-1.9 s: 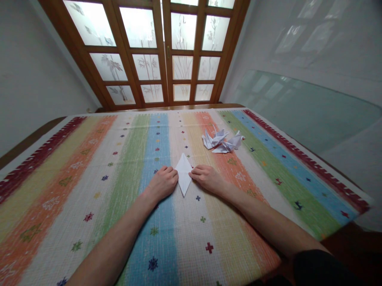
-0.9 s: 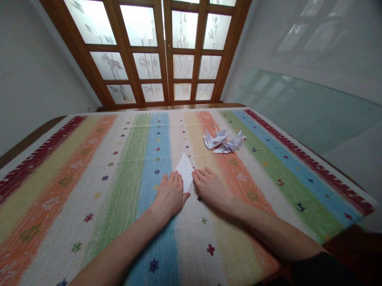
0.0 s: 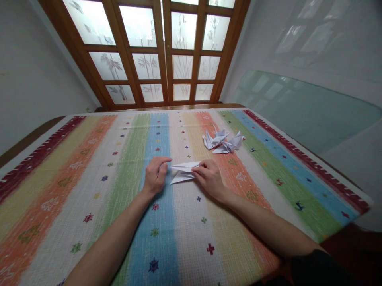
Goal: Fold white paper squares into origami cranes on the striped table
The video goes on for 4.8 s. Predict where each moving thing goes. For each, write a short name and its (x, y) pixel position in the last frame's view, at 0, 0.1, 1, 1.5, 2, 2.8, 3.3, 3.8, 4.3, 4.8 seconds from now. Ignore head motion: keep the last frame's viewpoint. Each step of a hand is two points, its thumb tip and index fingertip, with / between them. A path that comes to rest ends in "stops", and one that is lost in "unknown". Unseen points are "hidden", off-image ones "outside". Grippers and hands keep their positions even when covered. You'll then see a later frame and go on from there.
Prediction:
left hand: (167, 165)/(173, 162) (173, 169)/(175, 163) (181, 172)/(180, 160) (182, 170)/(179, 160) (185, 170)/(180, 157) (185, 170)/(184, 169) (186, 173)/(178, 164) (158, 163)/(161, 159) (182, 178)/(185, 176) (182, 175)/(183, 178)
right hand: (193, 171)/(191, 173) (192, 172)/(193, 174) (196, 178)/(191, 181) (198, 171)/(195, 168) (195, 166)/(195, 160) (192, 174)/(197, 160) (193, 175)/(192, 173) stops

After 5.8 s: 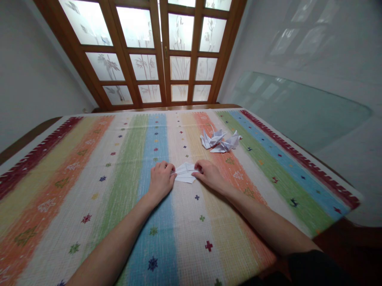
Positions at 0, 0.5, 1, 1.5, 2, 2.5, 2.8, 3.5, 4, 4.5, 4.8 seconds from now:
partly folded white paper crane: (186, 172) (185, 175) (185, 175) (186, 173) (190, 174) (193, 179) (184, 164) (182, 170) (185, 172) (184, 170) (183, 169)
left hand: (175, 173)/(175, 172) (179, 177)/(184, 176) (179, 179)/(179, 179) (181, 181)/(180, 180) (188, 184)/(190, 178) (190, 186)/(195, 174) (179, 169)/(182, 164) (182, 172)/(179, 167) (180, 174)/(181, 170) (183, 177)/(181, 179) (178, 175)/(175, 179)
right hand: (193, 173)/(194, 170) (185, 168)/(180, 165) (186, 173)/(185, 174) (193, 176)/(187, 174) (198, 172)/(194, 167) (196, 170)/(196, 167) (206, 157)/(203, 156) (188, 180)/(194, 173) (189, 180)/(188, 182) (186, 176)/(190, 179) (186, 174)/(191, 177)

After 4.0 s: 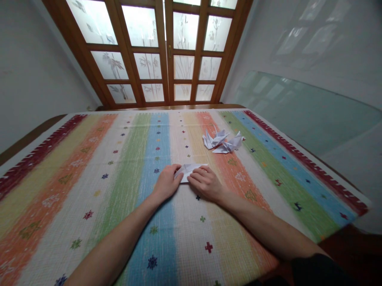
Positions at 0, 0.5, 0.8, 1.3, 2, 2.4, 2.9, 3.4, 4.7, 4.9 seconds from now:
partly folded white paper crane: (187, 172) (186, 170) (184, 169) (183, 170) (181, 170) (183, 174) (182, 173) (189, 172) (185, 163) (178, 161)
left hand: (182, 174)/(183, 170) (184, 177)/(182, 179) (179, 175)/(176, 179) (174, 176)/(174, 175) (201, 199)/(192, 176) (199, 196)/(188, 176) (199, 197)/(187, 176) (192, 189)/(185, 179) (183, 171)/(183, 165) (181, 165)/(177, 162)
right hand: (190, 180)/(189, 182) (188, 176)/(191, 179) (188, 174)/(192, 177) (188, 172)/(193, 173) (189, 166)/(184, 160) (186, 168)/(184, 169) (189, 174)/(185, 173) (202, 170)/(195, 170) (210, 156)/(208, 154) (191, 170)/(193, 162)

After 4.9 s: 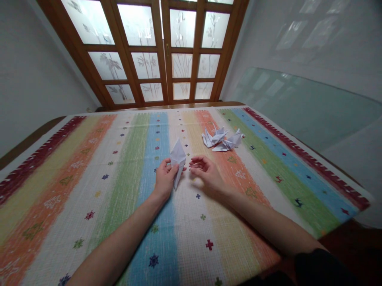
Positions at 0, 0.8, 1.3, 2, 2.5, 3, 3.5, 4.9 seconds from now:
partly folded white paper crane: (177, 160) (179, 163) (179, 161) (176, 158) (170, 158) (175, 158) (177, 162) (185, 163)
left hand: (181, 164)/(176, 161) (180, 166)/(173, 165) (180, 166)/(177, 169) (180, 168)/(183, 174) (181, 168)/(184, 169) (180, 166)/(183, 172) (180, 164)/(179, 172) (187, 167)/(188, 169)
right hand: (191, 168)/(193, 161) (182, 167)/(188, 163) (184, 165)/(188, 164) (185, 170)/(179, 167) (184, 173)/(179, 164) (184, 166)/(181, 162) (179, 167)/(185, 169) (189, 160)/(190, 153)

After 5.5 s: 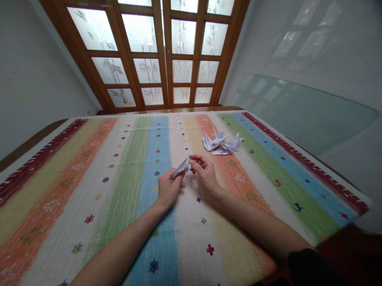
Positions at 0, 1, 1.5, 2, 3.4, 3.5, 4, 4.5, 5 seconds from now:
partly folded white paper crane: (183, 168) (186, 171) (183, 168) (185, 171) (184, 166) (183, 166) (186, 172) (189, 180) (188, 176)
right hand: (189, 162)/(188, 159) (189, 166)/(185, 169) (185, 168)/(185, 171) (187, 168)/(186, 168) (188, 165)/(188, 170) (186, 166)/(186, 172) (186, 169)/(186, 159) (189, 171)/(191, 168) (190, 164)/(188, 162)

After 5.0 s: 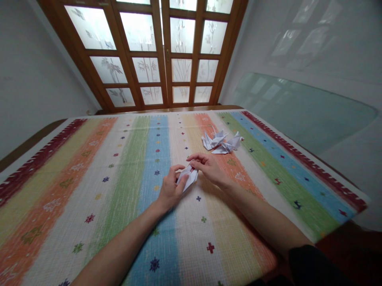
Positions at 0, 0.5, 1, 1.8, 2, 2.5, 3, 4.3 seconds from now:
partly folded white paper crane: (188, 176) (180, 170) (181, 173) (182, 170) (182, 169) (183, 169) (185, 172) (187, 184)
left hand: (186, 176)/(184, 169) (180, 169)/(174, 162) (180, 167)/(181, 172) (189, 171)/(187, 170) (189, 172)/(187, 172) (187, 173)/(186, 179) (190, 174)/(188, 180) (190, 179)/(185, 188)
right hand: (190, 163)/(187, 161) (187, 162)/(188, 157) (182, 171)/(183, 171) (185, 168)/(185, 173) (187, 166)/(186, 167) (184, 169)/(185, 168) (189, 163)/(189, 172) (192, 175)/(189, 171)

